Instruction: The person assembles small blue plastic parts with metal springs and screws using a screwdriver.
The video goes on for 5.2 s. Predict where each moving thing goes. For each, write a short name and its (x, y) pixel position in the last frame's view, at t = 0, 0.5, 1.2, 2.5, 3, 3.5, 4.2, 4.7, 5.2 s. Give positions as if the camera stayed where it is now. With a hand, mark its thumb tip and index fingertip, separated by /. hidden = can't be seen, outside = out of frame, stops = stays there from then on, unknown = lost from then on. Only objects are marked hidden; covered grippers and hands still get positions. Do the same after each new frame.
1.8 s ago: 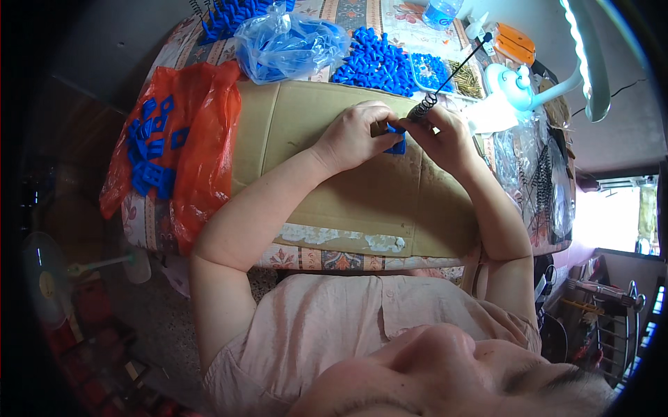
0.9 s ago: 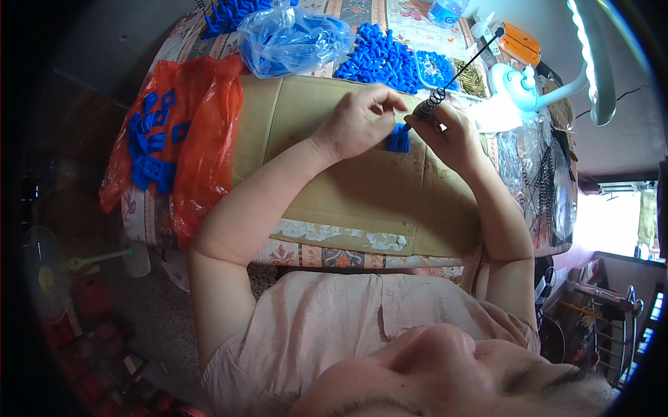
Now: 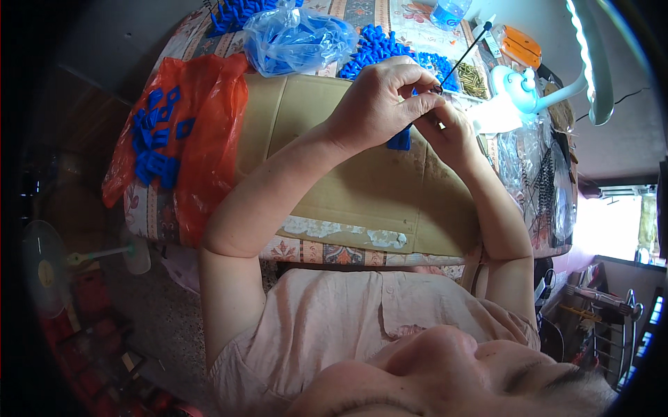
black coiled spring antenna with blue plastic base: (435, 92) (431, 101) (430, 104) (427, 101) (419, 104) (413, 93) (499, 32) (488, 25) (486, 30)
left hand: (436, 101)/(431, 90) (405, 111)/(406, 105) (411, 125)/(410, 115) (416, 124)/(412, 114) (412, 120)/(408, 116) (409, 116)/(406, 113) (507, 71)/(503, 63) (486, 55)/(487, 51) (487, 58)/(485, 56)
right hand: (410, 121)/(415, 105) (411, 119)/(427, 117) (412, 119)/(427, 120) (416, 117)/(427, 113) (408, 139)/(410, 125) (402, 134)/(404, 130) (500, 99)/(501, 97) (490, 84)/(487, 82) (489, 85)/(489, 84)

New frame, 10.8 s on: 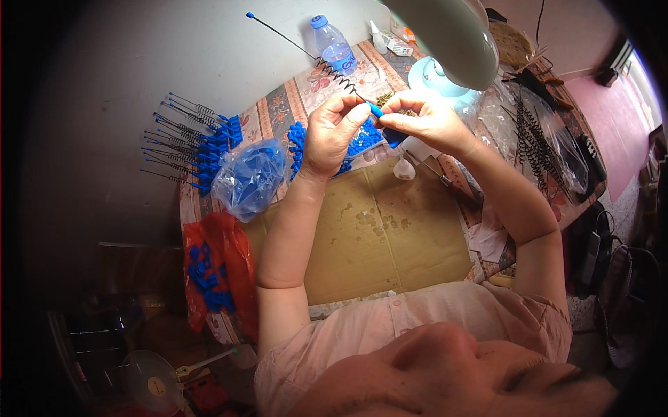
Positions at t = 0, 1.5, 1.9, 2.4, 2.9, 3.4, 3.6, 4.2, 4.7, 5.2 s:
black coiled spring antenna with blue plastic base: (339, 78) (341, 73) (341, 73) (341, 74) (340, 76) (335, 84) (331, 86) (318, 106) (302, 135) (315, 109)
left hand: (363, 109)/(371, 103) (365, 104)/(373, 102) (363, 105)/(371, 103) (362, 108)/(370, 104) (363, 110)/(371, 106) (360, 117)/(368, 110) (359, 118)/(367, 112) (356, 134)/(361, 120) (355, 149)/(360, 139) (352, 141)/(356, 134)
right hand: (383, 119)/(379, 119) (383, 117)/(377, 115) (383, 117)/(377, 115) (382, 119)/(376, 116) (381, 121)/(376, 120) (380, 127)/(377, 126) (379, 129)/(377, 127) (379, 138)/(383, 133) (378, 149)/(387, 145) (374, 152)/(376, 146)

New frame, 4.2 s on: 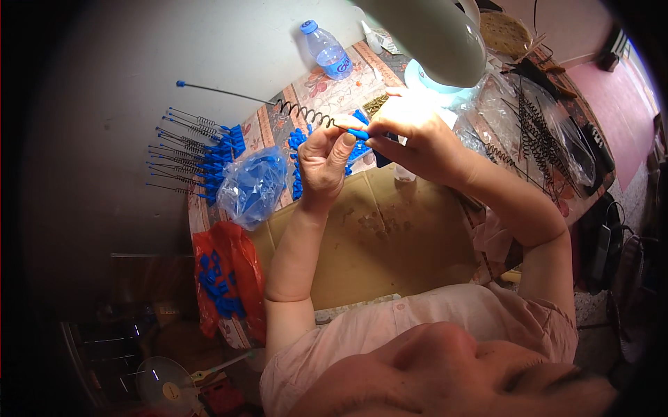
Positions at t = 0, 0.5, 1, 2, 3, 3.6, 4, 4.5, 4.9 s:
black coiled spring antenna with blue plastic base: (309, 115) (294, 146) (306, 118) (331, 97) (324, 104) (310, 126) (315, 185) (326, 201) (334, 201)
left hand: (350, 140)/(354, 125) (349, 155)/(353, 145) (345, 148)/(348, 140) (357, 127)/(363, 124) (355, 136)/(364, 133) (349, 159)/(353, 148) (333, 205)/(333, 198) (335, 218)/(332, 213) (338, 216)/(334, 211)
right hand: (373, 142)/(376, 137) (370, 154)/(379, 150) (368, 158)/(370, 151) (378, 133)/(379, 143) (374, 147)/(372, 150) (364, 169)/(366, 159) (351, 207)/(347, 200) (347, 218)/(345, 211) (350, 216)/(346, 208)

